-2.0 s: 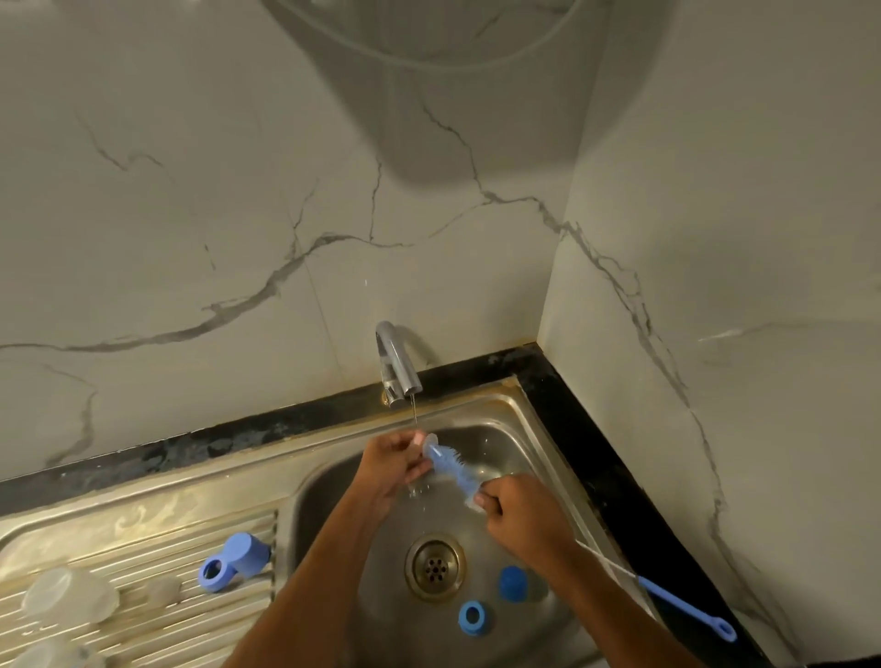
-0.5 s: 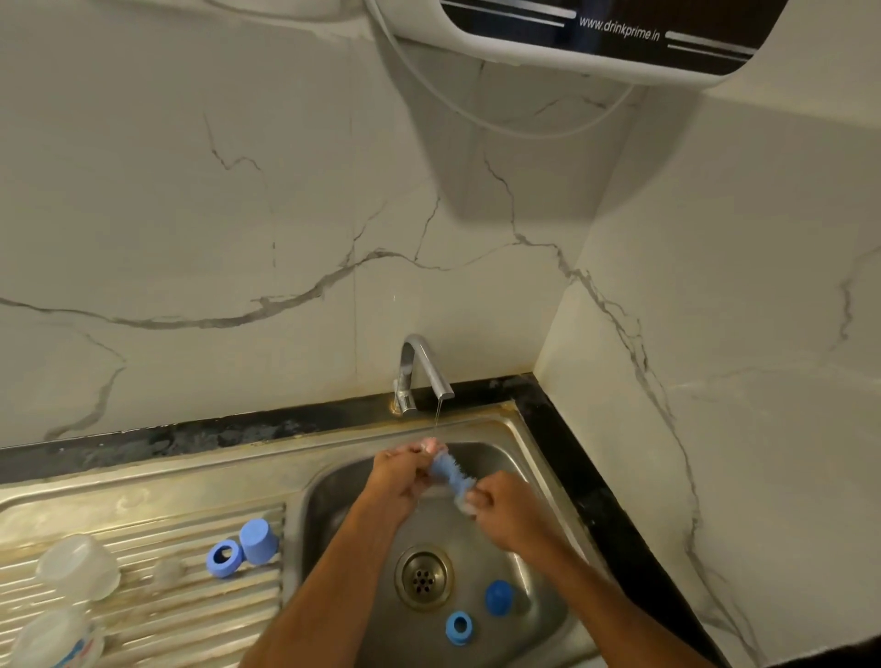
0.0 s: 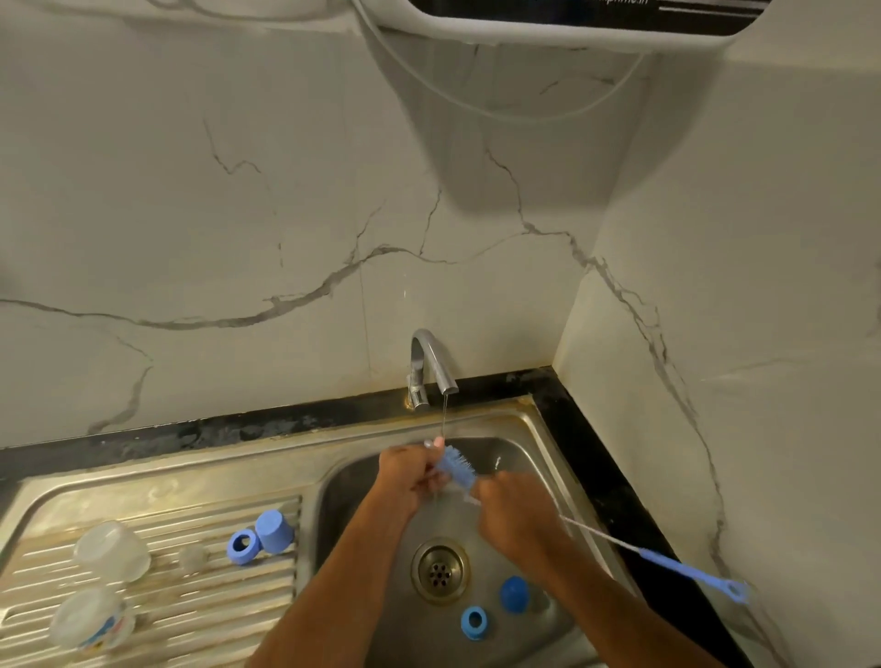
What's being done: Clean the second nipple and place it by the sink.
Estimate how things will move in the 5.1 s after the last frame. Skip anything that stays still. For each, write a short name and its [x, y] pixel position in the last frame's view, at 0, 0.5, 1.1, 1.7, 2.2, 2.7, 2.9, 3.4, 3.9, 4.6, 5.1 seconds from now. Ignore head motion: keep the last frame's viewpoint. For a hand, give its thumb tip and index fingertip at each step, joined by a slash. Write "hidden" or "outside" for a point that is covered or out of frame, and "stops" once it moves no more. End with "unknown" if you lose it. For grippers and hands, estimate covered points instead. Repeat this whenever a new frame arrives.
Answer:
blue bottle brush: [461, 471] [464, 469] [464, 475] [463, 477] [461, 450] [447, 471] [462, 445] [449, 464] [455, 445] [457, 446] [451, 456]
left hand: [443, 451]/[441, 456] [441, 444]/[441, 447] [449, 453]/[448, 454] [435, 450]/[444, 444] [449, 454]/[457, 448] [431, 449]/[439, 440] [443, 436]/[450, 434] [426, 455]/[428, 444] [445, 445]/[448, 447] [432, 441]/[435, 438] [431, 450]/[433, 442]
right hand: [475, 498]/[478, 500] [480, 498]/[481, 498] [476, 500]/[480, 505] [485, 491]/[480, 509] [465, 475]/[467, 481] [459, 501]/[460, 512] [460, 470]/[464, 480] [452, 490]/[453, 502] [454, 467]/[459, 473] [460, 471]/[463, 487] [457, 483]/[457, 490]

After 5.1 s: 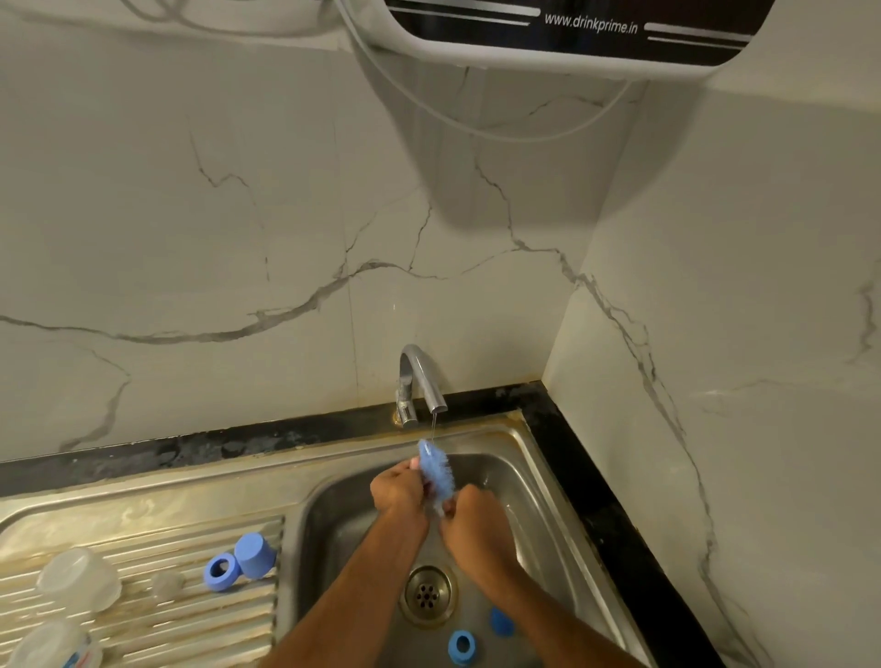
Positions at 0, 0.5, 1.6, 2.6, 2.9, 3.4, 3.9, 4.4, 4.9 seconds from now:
clear silicone bottle nipple: hidden hidden hidden [431, 439] [436, 442] [432, 438] [423, 447] [333, 520] hidden
blue bottle brush: [439, 475] [437, 473] [453, 458] [485, 467] [484, 468] [484, 469] [466, 471] [385, 511] [307, 553]
left hand: [419, 468]/[420, 460] [420, 458]/[429, 456] [435, 459]/[437, 460] [431, 452]/[435, 448] [436, 452]/[435, 440] [434, 440]/[436, 438] [429, 444]/[423, 433] [341, 524]/[332, 514] [147, 655]/[163, 642]
right hand: [445, 504]/[445, 511] [440, 506]/[440, 515] [453, 482]/[451, 499] [485, 490]/[487, 520] [485, 491]/[488, 521] [484, 490]/[485, 521] [468, 494]/[472, 524] [395, 538]/[408, 572] [317, 583]/[322, 629]

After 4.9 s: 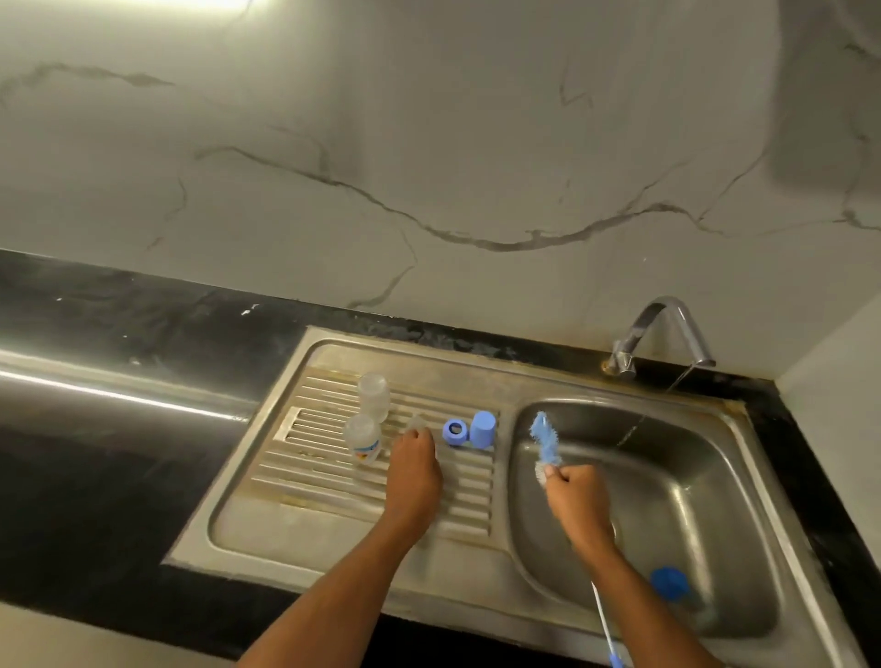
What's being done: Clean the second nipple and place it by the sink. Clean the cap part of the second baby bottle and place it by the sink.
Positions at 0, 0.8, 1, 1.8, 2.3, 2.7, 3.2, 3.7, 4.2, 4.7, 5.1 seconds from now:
blue bottle brush: [546, 442] [553, 439] [564, 436] [690, 494] [709, 492] [709, 474] [689, 436] [689, 415] [665, 432] [661, 420] [660, 418]
blue bottle screw ring: [615, 586] [615, 586] [615, 586] [615, 586] [623, 527] [628, 482] [627, 430] [618, 415] [629, 423] [628, 409] [633, 409]
left hand: [416, 464]/[427, 460] [418, 452]/[427, 441] [448, 434]/[452, 427] [625, 557]/[622, 544] [634, 600]/[635, 567] [649, 486]/[645, 481] [631, 419]/[638, 425] [629, 405]/[624, 406] [632, 403]/[645, 410] [640, 403]/[639, 399] [640, 402]/[647, 399]
right hand: [547, 468]/[554, 503] [554, 466]/[558, 502] [565, 463]/[570, 499] [698, 519]/[702, 552] [717, 519]/[737, 547] [715, 498]/[734, 528] [696, 462]/[712, 492] [692, 440]/[699, 468] [673, 467]/[666, 467] [664, 453]/[661, 434] [664, 457]/[657, 440]

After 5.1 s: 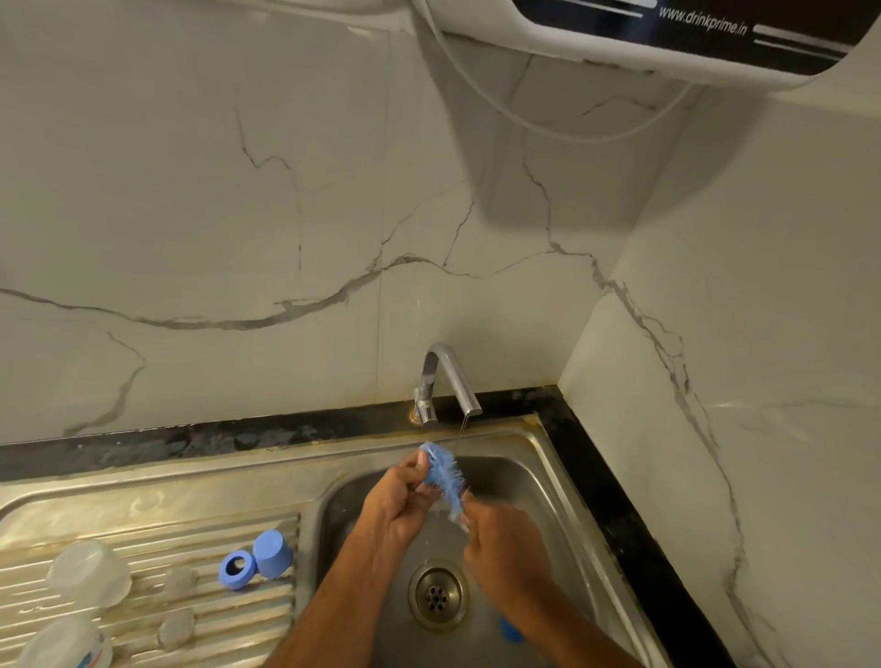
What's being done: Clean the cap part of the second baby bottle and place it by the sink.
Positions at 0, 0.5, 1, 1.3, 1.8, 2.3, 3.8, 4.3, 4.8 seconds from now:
blue bottle brush: [449, 481] [466, 478] [466, 473] [469, 469] [476, 463] [469, 464] [460, 474] [449, 484] [456, 494]
blue bottle screw ring: [432, 468] [449, 467] [449, 469] [450, 469] [459, 462] [448, 466] [440, 469] [450, 464] [447, 473]
left hand: [430, 467]/[438, 459] [444, 471]/[448, 455] [437, 467]/[442, 455] [440, 476]/[445, 454] [451, 470]/[453, 458] [440, 463]/[448, 457] [429, 474]/[438, 462] [434, 480]/[443, 460] [436, 478]/[445, 469]
right hand: [459, 524]/[451, 506] [481, 521]/[470, 504] [484, 513]/[476, 506] [482, 511]/[473, 503] [489, 502]/[481, 500] [487, 502]/[478, 499] [477, 514]/[466, 506] [475, 519]/[460, 500] [478, 528]/[465, 508]

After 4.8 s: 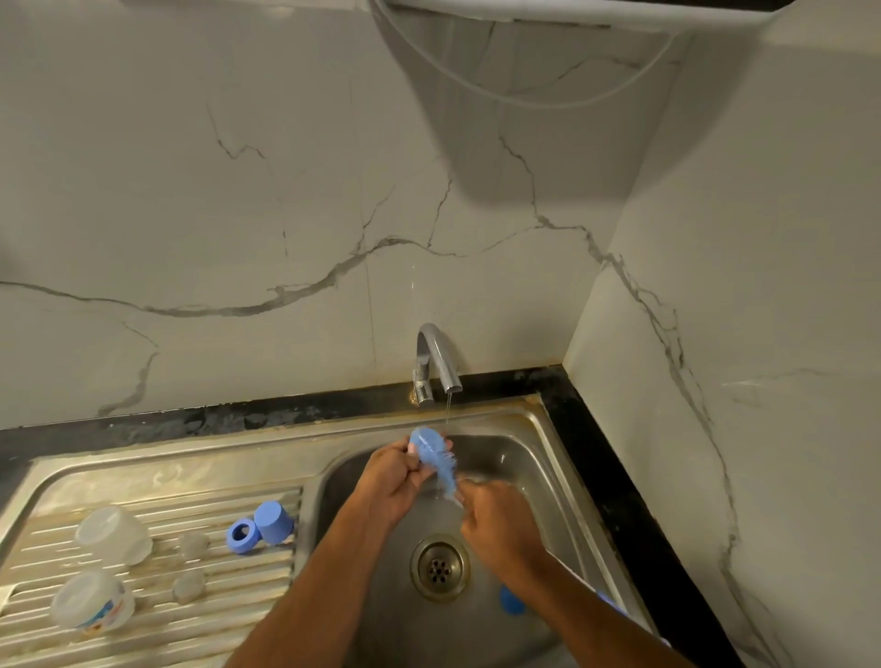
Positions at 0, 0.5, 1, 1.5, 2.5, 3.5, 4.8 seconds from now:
blue bottle brush: [440, 464] [442, 461] [461, 430] [455, 451] [448, 463] [457, 445] [452, 454]
blue bottle screw ring: [431, 443] [439, 439] [421, 431] [422, 432] [427, 435] [434, 423] [433, 432]
left hand: [422, 449]/[433, 440] [431, 451]/[440, 438] [419, 427]/[427, 428] [420, 429]/[434, 433] [421, 450]/[430, 427] [422, 427]/[432, 422] [421, 455]/[435, 421]
right hand: [461, 496]/[449, 478] [463, 497]/[448, 482] [471, 463]/[469, 470] [475, 482]/[466, 448] [461, 485]/[467, 503] [474, 468]/[470, 448] [464, 473]/[463, 484]

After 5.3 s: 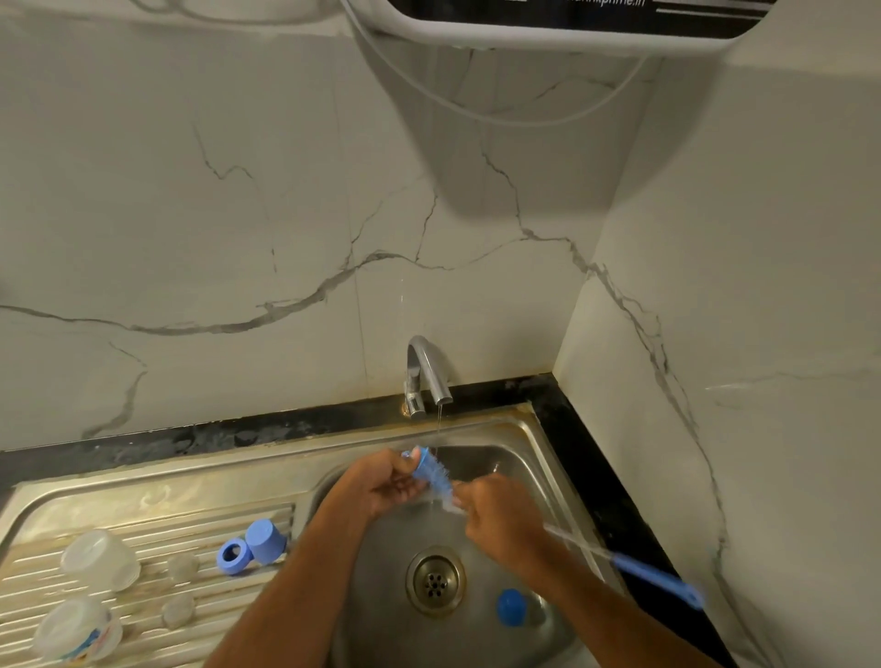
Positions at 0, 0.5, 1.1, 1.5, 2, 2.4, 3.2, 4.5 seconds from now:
blue bottle brush: [436, 478] [457, 463] [459, 463] [453, 464] [468, 459] [499, 449] [503, 451] [504, 455]
blue bottle screw ring: [420, 461] [425, 452] [424, 447] [433, 450] [428, 445] [435, 435] [432, 425] [443, 424]
left hand: [417, 465]/[422, 461] [418, 468]/[424, 449] [418, 461]/[429, 448] [428, 468]/[435, 455] [422, 463]/[431, 450] [427, 445]/[440, 440] [423, 431]/[428, 428] [436, 413]/[455, 430]
right hand: [453, 499]/[450, 498] [476, 484]/[475, 475] [484, 491]/[480, 485] [465, 499]/[458, 488] [481, 496]/[477, 510] [506, 483]/[514, 511] [510, 485]/[514, 510] [511, 491]/[515, 515]

